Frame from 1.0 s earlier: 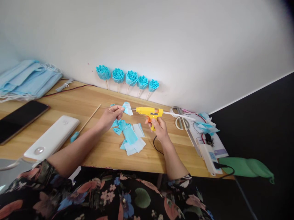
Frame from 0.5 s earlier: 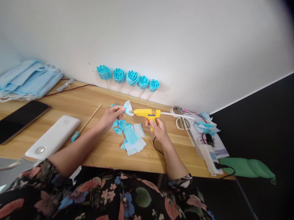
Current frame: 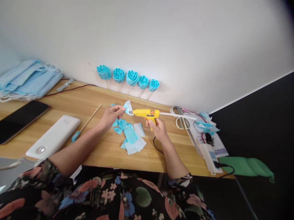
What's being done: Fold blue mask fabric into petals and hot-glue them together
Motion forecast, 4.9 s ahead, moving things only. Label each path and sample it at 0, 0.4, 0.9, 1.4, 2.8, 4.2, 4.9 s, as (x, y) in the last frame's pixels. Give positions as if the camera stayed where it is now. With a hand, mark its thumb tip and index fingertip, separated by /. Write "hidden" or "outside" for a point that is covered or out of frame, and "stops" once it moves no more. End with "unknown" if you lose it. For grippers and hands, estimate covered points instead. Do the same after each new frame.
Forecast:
yellow hot glue gun: (148, 114) (152, 115) (180, 134) (178, 135) (176, 124) (176, 129) (177, 130)
folded blue and white mask fabric piece: (128, 108) (126, 106) (127, 107) (125, 109) (133, 115) (131, 113) (133, 112)
left hand: (126, 109)/(122, 115) (125, 106)/(122, 112) (124, 106)/(121, 112) (125, 112)/(119, 117) (130, 116)/(124, 120) (129, 114)/(125, 117) (131, 113)/(126, 117)
right hand: (149, 120)/(147, 122) (152, 121)/(148, 123) (181, 136)/(178, 138) (181, 139)/(177, 142) (178, 132)/(174, 135) (178, 136)/(177, 131) (154, 131)/(150, 125)

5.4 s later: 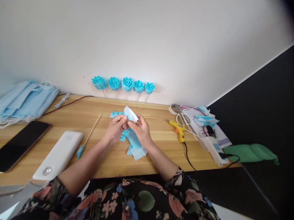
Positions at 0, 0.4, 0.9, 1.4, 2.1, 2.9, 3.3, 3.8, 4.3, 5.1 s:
folded blue and white mask fabric piece: (130, 114) (136, 118) (136, 118) (134, 116) (135, 117) (135, 117) (138, 119) (136, 120) (136, 120) (134, 119)
left hand: (128, 117)/(126, 122) (133, 121)/(130, 126) (136, 123)/(132, 124) (134, 121)/(129, 123) (135, 122)/(131, 124) (134, 121)/(131, 124) (137, 125)/(134, 126) (135, 122)/(132, 122) (132, 120)/(129, 121) (132, 121)/(128, 123)
right hand: (128, 122)/(131, 117) (133, 122)/(135, 120) (136, 121)/(137, 121) (137, 121)/(139, 112) (137, 120)/(140, 112) (133, 122)/(133, 121) stops

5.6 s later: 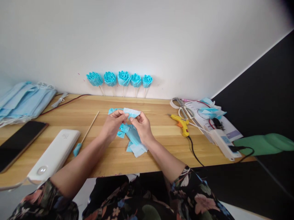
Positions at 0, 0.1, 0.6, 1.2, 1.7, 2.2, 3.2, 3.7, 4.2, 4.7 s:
left hand: (130, 114)/(125, 117) (130, 114)/(126, 116) (129, 113)/(125, 118) (132, 114)/(128, 116) (131, 113)/(128, 120) stops
right hand: (130, 117)/(132, 111) (130, 117)/(132, 111) (131, 117)/(132, 109) (131, 117)/(134, 109) (132, 116)/(135, 109) (133, 115)/(135, 109) (134, 114)/(137, 107) (133, 115)/(138, 105) (143, 109)/(140, 111) (135, 113)/(134, 114)

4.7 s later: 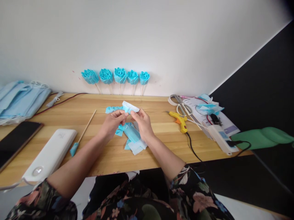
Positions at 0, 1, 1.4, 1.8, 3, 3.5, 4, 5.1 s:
right hand: (132, 111)/(131, 111) (133, 110)/(132, 111) (130, 112)/(132, 105) (129, 114)/(133, 103) (131, 112)/(133, 104) (131, 113)/(134, 104) (131, 113)/(134, 103) (144, 104)/(141, 97)

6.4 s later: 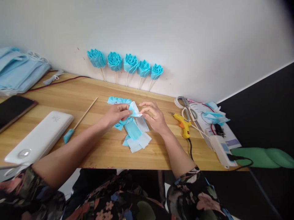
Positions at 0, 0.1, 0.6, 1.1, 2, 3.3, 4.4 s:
folded blue and white mask fabric piece: (134, 110) (134, 111) (137, 116) stops
left hand: (133, 112)/(126, 117) (133, 112)/(125, 116) (137, 118)/(130, 120) (137, 116)/(131, 119) (136, 114)/(133, 119) (138, 109)/(134, 117) (138, 110)/(133, 118)
right hand: (141, 113)/(140, 115) (146, 109)/(142, 108) (140, 112)/(138, 111) (142, 113)/(142, 113) (142, 112)/(140, 110) (143, 113)/(137, 114) (139, 113)/(137, 107)

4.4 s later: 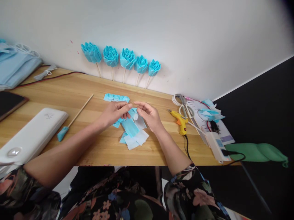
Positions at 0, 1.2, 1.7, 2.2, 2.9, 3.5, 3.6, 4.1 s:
folded blue and white mask fabric piece: (134, 114) (135, 113) (134, 113) (134, 113) (132, 110) stops
right hand: (137, 110)/(134, 104) (138, 109)/(135, 103) (138, 109)/(135, 102) (142, 105)/(135, 102) (141, 107)/(139, 100) (136, 112)/(135, 112) stops

